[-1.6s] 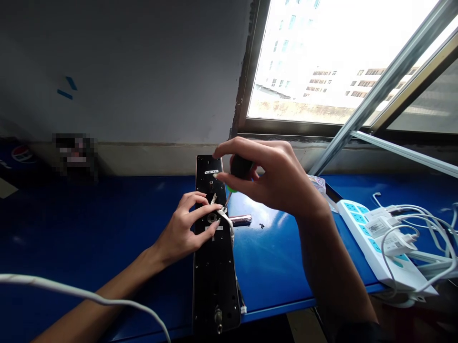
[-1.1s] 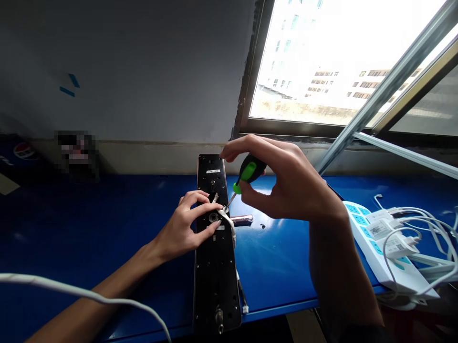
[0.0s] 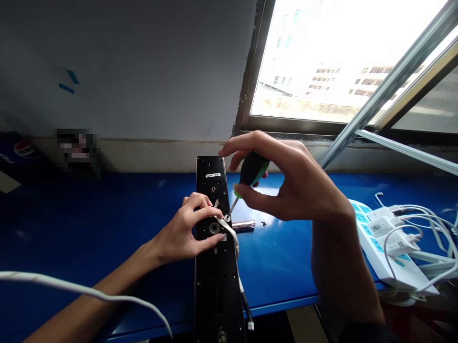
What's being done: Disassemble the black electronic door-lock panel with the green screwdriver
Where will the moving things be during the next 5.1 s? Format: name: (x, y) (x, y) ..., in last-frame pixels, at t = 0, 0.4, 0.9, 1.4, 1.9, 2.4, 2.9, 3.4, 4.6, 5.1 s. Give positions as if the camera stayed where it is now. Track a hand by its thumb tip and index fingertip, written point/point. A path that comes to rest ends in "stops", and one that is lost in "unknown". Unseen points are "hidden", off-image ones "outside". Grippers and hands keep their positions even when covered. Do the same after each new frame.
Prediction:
green and black screwdriver: (247, 178) (249, 177) (250, 176) (252, 176) (264, 170) (287, 175) (306, 182) (310, 182) (294, 182) (260, 153)
black perforated back plate: (217, 260) (217, 261) (216, 261) (216, 261) (215, 261) (215, 251) stops
left hand: (221, 234)/(223, 217) (221, 235)/(223, 217) (220, 236)/(223, 218) (220, 236)/(224, 219) (222, 224)/(224, 213) (234, 223)/(240, 222) (258, 216)/(262, 219) (259, 214)/(263, 219) (255, 210)/(257, 215) (223, 209)/(230, 187)
right hand: (242, 183)/(222, 156) (240, 184)/(227, 161) (247, 185)/(227, 160) (243, 183)/(229, 161) (262, 178)/(245, 149) (285, 180)/(265, 156) (303, 187)/(287, 171) (308, 185)/(291, 168) (290, 187)/(274, 170) (254, 155)/(247, 134)

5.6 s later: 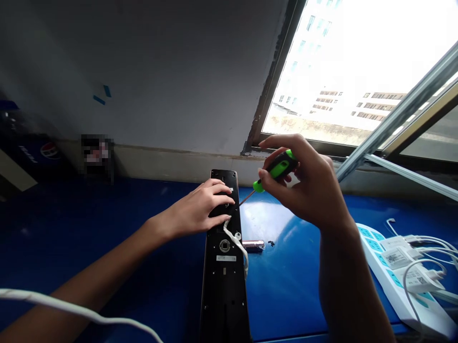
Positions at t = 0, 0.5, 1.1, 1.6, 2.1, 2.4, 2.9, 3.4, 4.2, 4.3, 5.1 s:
green and black screwdriver: (270, 175) (265, 176) (267, 171) (264, 175) (268, 176) (268, 175) (267, 174) (271, 174) (278, 171) (280, 172) (283, 172)
left hand: (229, 218)/(237, 206) (229, 221)/(237, 206) (228, 220)/(238, 203) (227, 217)/(239, 204) (227, 216)/(239, 204) (227, 216)/(239, 204) (228, 216)/(238, 204) (229, 218)/(238, 204) (235, 217)/(240, 203) (236, 214)/(238, 206) (237, 212)/(237, 211)
right hand: (262, 175)/(260, 150) (257, 177)/(251, 152) (252, 177)/(254, 149) (258, 182)/(250, 153) (259, 180)/(253, 155) (259, 179)/(255, 160) (261, 181)/(253, 159) (260, 182)/(255, 159) (267, 183)/(272, 154) (268, 185)/(276, 154) (274, 183)/(282, 153)

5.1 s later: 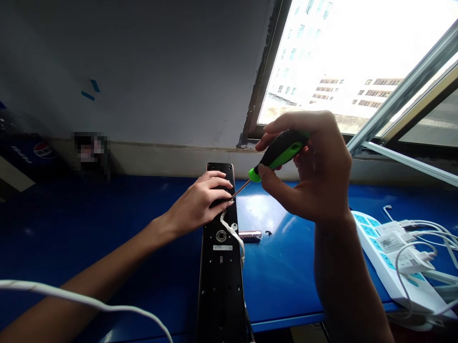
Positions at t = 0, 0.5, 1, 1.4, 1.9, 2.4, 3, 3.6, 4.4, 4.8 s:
green and black screwdriver: (270, 159) (280, 177) (312, 193) (321, 191) (321, 191) (319, 192) (315, 192) (281, 193) (260, 203) (248, 226)
black door-lock body with handle: (222, 255) (222, 255) (222, 255) (222, 255) (222, 255) (222, 255) (222, 255) (221, 258) (221, 237) (222, 239)
black perforated back plate: (222, 259) (222, 259) (222, 259) (222, 259) (222, 259) (222, 259) (222, 259) (223, 279) (222, 245) (222, 247)
left hand: (231, 204)/(232, 202) (245, 213)/(248, 216) (266, 217)/(267, 223) (264, 223)/(266, 231) (264, 223)/(267, 230) (264, 224)/(265, 231) (266, 223)/(264, 229) (258, 255)/(250, 247) (248, 219)/(244, 215) (239, 221)/(246, 207)
right hand: (263, 171)/(267, 139) (277, 186)/(261, 159) (307, 196)/(293, 179) (316, 194)/(301, 178) (316, 195)/(301, 177) (314, 195)/(299, 179) (310, 196)/(298, 180) (277, 200)/(270, 190) (259, 203)/(259, 200) (243, 225)/(240, 215)

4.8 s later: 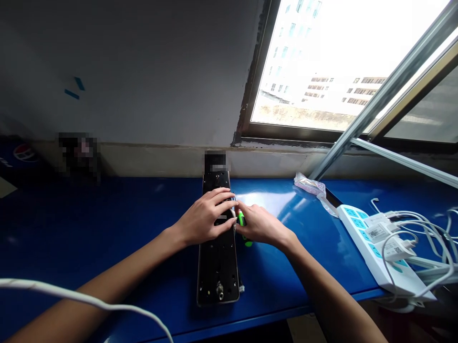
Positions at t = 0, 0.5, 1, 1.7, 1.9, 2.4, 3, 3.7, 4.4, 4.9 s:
black perforated back plate: (218, 246) (220, 245) (219, 245) (218, 231) (217, 228) (253, 205) (310, 214) (291, 226) (274, 223) (276, 223)
short white connector cable: (235, 217) (235, 217) (235, 217) (235, 217) (235, 217) (271, 218) (260, 190) (258, 238) (253, 239) (253, 239)
left hand: (235, 220)/(241, 206) (237, 218)/(239, 207) (234, 222)/(239, 210) (201, 175)/(204, 179) (200, 173)/(204, 175) (248, 180)/(258, 183) (258, 177)/(240, 189) (259, 215)/(249, 216) (265, 212)/(256, 215) (266, 215)/(263, 215)
right hand: (239, 223)/(236, 214) (238, 226)/(233, 215) (237, 221)/(232, 212) (214, 181)/(214, 184) (218, 175)/(215, 179) (263, 166)/(257, 163) (306, 178)/(302, 174) (275, 190)/(273, 184) (260, 190)/(259, 185) unknown

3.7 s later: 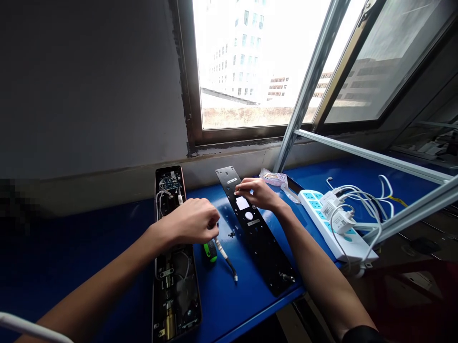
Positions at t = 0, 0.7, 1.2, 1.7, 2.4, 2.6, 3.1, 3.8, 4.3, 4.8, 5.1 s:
short white connector cable: (220, 249) (219, 250) (219, 250) (219, 250) (219, 250) (219, 250) (195, 214) (186, 233) (193, 231) (239, 205) (247, 213)
left hand: (215, 226)/(202, 230) (228, 219)/(222, 223) (230, 221)/(229, 221) (222, 227)/(219, 225) (183, 228)/(194, 226) (182, 223)/(196, 219) (167, 197)/(161, 176) (175, 205)/(169, 180) (174, 203)/(184, 196) (218, 186)/(221, 184) (224, 195)/(227, 194)

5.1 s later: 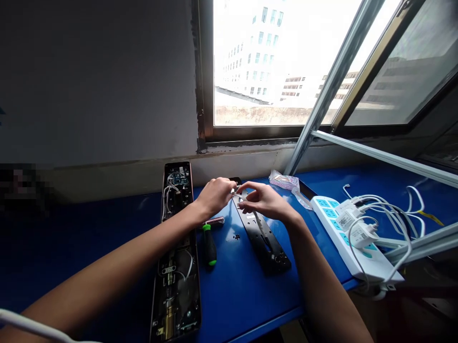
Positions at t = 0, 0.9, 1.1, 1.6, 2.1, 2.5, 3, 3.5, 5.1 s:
short white connector cable: (255, 215) (252, 225) (252, 227) (250, 224) (259, 238) stops
metal spindle mechanism block: (173, 240) (173, 240) (173, 240) (173, 240) (173, 240) (172, 236) (171, 234) (231, 221) (233, 222)
left hand: (232, 194)/(235, 194) (226, 218)/(226, 216) (227, 220)/(226, 217) (222, 219)/(222, 219) (167, 213)/(174, 209) (158, 221)/(166, 223) (162, 211)/(173, 208) (210, 227)/(212, 229) (212, 236)/(213, 233)
right hand: (236, 205)/(236, 197) (232, 214)/(231, 208) (232, 215)/(231, 209) (234, 204)/(233, 204) (193, 198)/(192, 201) (180, 231)/(175, 227) (179, 225)/(180, 225) (233, 216)/(236, 214) (230, 216)/(227, 208)

